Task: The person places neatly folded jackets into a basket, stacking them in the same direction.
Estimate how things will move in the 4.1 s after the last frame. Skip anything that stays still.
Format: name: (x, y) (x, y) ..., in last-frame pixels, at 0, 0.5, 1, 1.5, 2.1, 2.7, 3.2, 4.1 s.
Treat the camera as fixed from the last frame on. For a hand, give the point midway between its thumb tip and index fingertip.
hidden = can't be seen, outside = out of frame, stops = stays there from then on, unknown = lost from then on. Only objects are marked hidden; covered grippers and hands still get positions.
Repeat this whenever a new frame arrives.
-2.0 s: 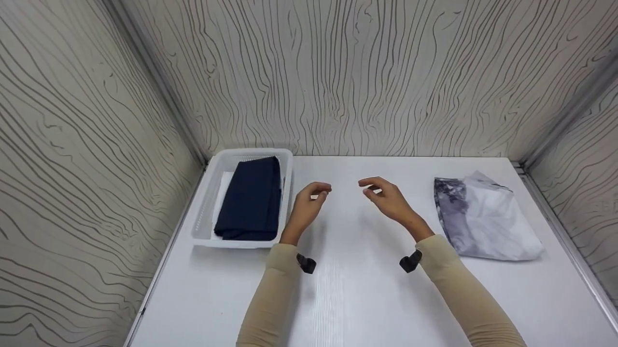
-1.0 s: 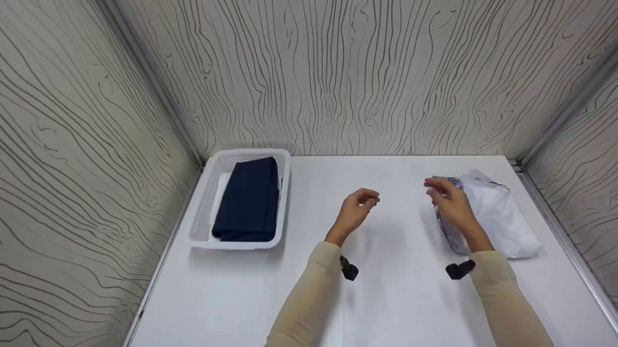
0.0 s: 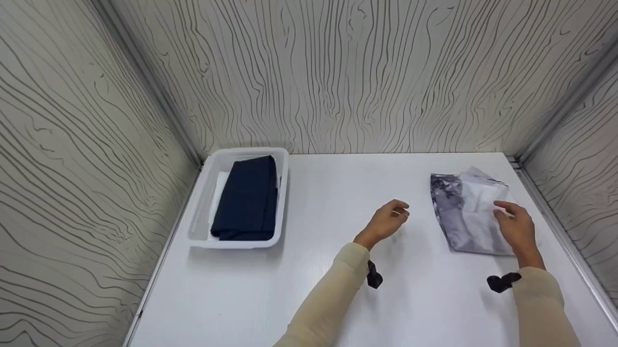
folded white and purple patterned jacket: (480, 212) (479, 212) (473, 216) (460, 219) (438, 220) (411, 218) (390, 220) (384, 219)
left hand: (415, 219) (417, 225) (411, 225) (406, 225) (392, 224) (373, 215) (367, 218) (359, 217)
right hand: (502, 214) (522, 223) (512, 237) (500, 238) (476, 236) (445, 229) (423, 221) (414, 219)

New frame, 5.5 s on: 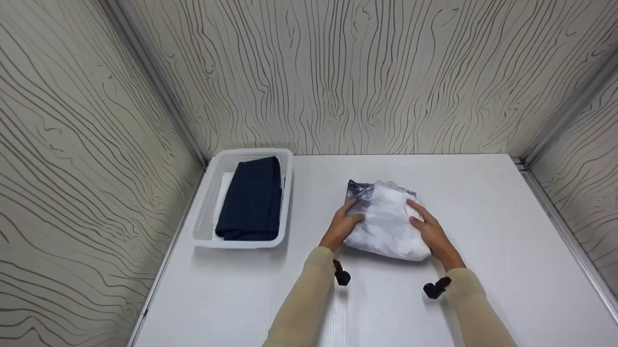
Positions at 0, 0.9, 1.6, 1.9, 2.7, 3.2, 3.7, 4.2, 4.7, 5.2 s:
folded white and purple patterned jacket: (384, 221) (376, 211) (371, 202) (367, 200) (355, 192) (341, 186) (327, 183) (309, 182) (293, 184) (280, 186)
left hand: (368, 215) (359, 205) (354, 198) (351, 196) (337, 189) (324, 185) (308, 182) (291, 183) (274, 184) (260, 187)
right hand: (415, 217) (408, 207) (400, 199) (395, 199) (383, 191) (370, 185) (355, 181) (339, 182) (324, 185) (310, 186)

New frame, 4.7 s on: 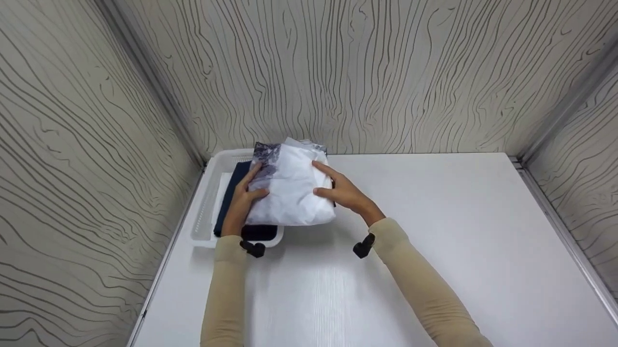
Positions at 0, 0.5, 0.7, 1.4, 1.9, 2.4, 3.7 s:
folded white and purple patterned jacket: (291, 184) (278, 186) (273, 186) (259, 188) (250, 189) (244, 188) (249, 197)
left hand: (272, 184) (258, 187) (254, 187) (241, 190) (231, 190) (224, 190) (256, 210)
right hand: (321, 184) (308, 186) (303, 186) (292, 189) (282, 192) (276, 190) (279, 213)

